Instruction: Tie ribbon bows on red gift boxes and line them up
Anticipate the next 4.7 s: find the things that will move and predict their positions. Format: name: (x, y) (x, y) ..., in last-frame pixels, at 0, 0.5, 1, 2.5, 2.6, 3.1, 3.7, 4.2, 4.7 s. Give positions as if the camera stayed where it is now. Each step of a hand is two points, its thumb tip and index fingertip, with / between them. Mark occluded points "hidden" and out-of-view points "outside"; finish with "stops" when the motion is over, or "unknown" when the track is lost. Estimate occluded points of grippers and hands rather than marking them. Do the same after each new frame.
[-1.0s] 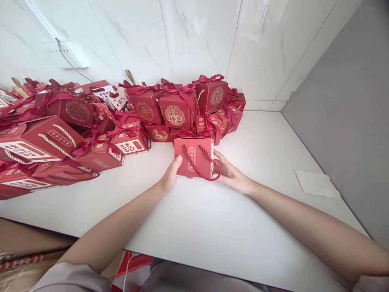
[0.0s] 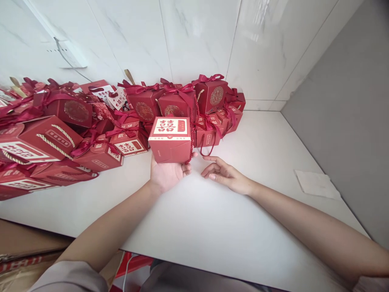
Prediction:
red gift box with white double-happiness label: (171, 140) (165, 137) (197, 175) (189, 165) (189, 166) (193, 169) (190, 171) (194, 175) (191, 182)
left hand: (162, 145)/(190, 145) (160, 146)/(183, 143) (175, 160)/(186, 163) (169, 151)/(165, 156) (168, 151)/(164, 156) (165, 152)/(164, 153) (163, 145)/(167, 140) (201, 200)/(196, 148) (191, 186)/(186, 146)
right hand: (210, 176)/(203, 159) (209, 178)/(202, 161) (215, 178)/(204, 164) (218, 169)/(214, 165) (221, 169)/(219, 173) (242, 183)/(242, 182) (230, 146)/(216, 149) (226, 148)/(217, 153) (226, 149)/(217, 154)

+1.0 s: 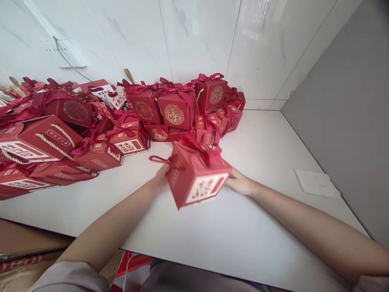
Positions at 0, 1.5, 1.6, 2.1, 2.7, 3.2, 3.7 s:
red gift box with white double-happiness label: (197, 174) (189, 165) (189, 165) (193, 169) (189, 171) (194, 175) (190, 181)
left hand: (174, 160)/(186, 163) (169, 151)/(165, 156) (168, 151)/(164, 156) (164, 152)/(163, 152) (163, 145)/(167, 140) (201, 200)/(195, 147) (190, 185)/(185, 146)
right hand: (214, 177)/(204, 164) (217, 169)/(214, 165) (220, 169)/(219, 172) (241, 182)/(242, 182) (229, 146)/(216, 149) (226, 148)/(217, 152) (226, 149)/(217, 154)

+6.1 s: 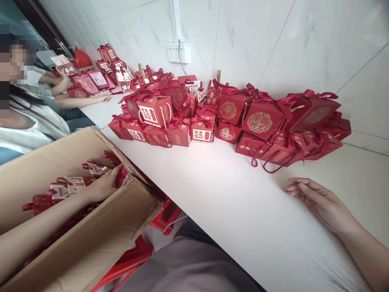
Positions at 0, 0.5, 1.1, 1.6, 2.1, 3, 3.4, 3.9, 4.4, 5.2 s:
red gift box with round gold emblem: (264, 119) (264, 119) (264, 119) (264, 119) (277, 146) (275, 174) (274, 175) (273, 181) (269, 181) (270, 182)
right hand: (301, 185)/(291, 181) (299, 185)/(289, 182) (292, 179)/(283, 178) (293, 176)/(282, 176) (297, 178)/(288, 164) (316, 177)/(299, 182) (313, 180)/(302, 187) (306, 181)/(307, 190) (296, 189)/(310, 207) (305, 194)/(303, 193)

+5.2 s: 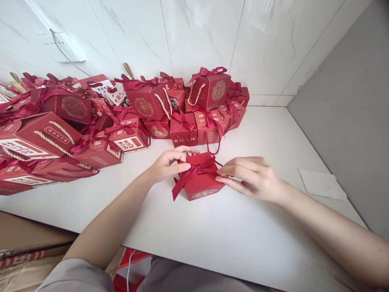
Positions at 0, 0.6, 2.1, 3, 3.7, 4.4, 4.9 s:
left hand: (191, 167)/(180, 172) (187, 157)/(181, 173) (200, 183)/(193, 167) (195, 187)/(183, 177) (191, 166)/(180, 176) (199, 167)/(192, 173) (199, 188)/(198, 171)
right hand: (224, 178)/(222, 178) (201, 207)/(192, 202) (210, 184)/(195, 182) (206, 168)/(217, 177) (208, 167)/(214, 176) (205, 164)/(208, 175) (210, 152)/(213, 157)

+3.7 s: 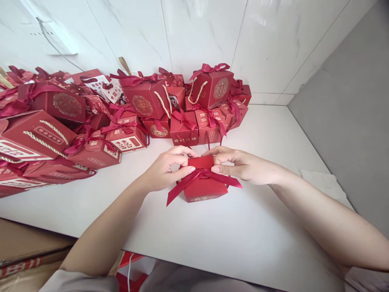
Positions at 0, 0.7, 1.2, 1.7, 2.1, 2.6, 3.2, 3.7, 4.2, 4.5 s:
left hand: (193, 168)/(182, 178) (202, 169)/(193, 175) (202, 191)/(201, 173) (202, 190)/(199, 175) (200, 190)/(197, 174) (199, 190)/(197, 173) (195, 171)/(184, 178) (188, 174)/(183, 177) (188, 166)/(180, 174) (191, 166)/(178, 173)
right hand: (212, 169)/(217, 179) (208, 167)/(212, 178) (214, 154)/(216, 159) (226, 175)/(229, 174) (228, 178)/(220, 184) (219, 170)/(221, 175) (219, 170)/(227, 177) (218, 172)/(226, 179) (221, 184)/(237, 185) (215, 155)/(217, 157)

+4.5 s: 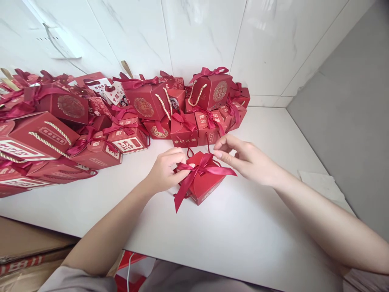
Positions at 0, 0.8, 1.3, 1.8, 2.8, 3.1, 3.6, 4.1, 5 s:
red gift box with round gold emblem: (202, 178) (205, 183) (203, 181) (204, 180) (203, 185) (202, 182) (202, 185) stops
left hand: (191, 166)/(178, 173) (193, 172)/(181, 179) (189, 166)/(175, 175) (188, 164)/(186, 162) (189, 169)/(181, 182) (188, 175)/(177, 184) (189, 175)/(178, 186) (187, 174)/(179, 184) (183, 175)/(182, 181)
right hand: (214, 155)/(216, 158) (208, 166)/(219, 176) (209, 167)/(221, 176) (209, 165)/(221, 174) (209, 168)/(219, 176) (209, 164)/(211, 165) (221, 184)/(237, 185) (224, 182)/(226, 179) (221, 187)/(222, 183)

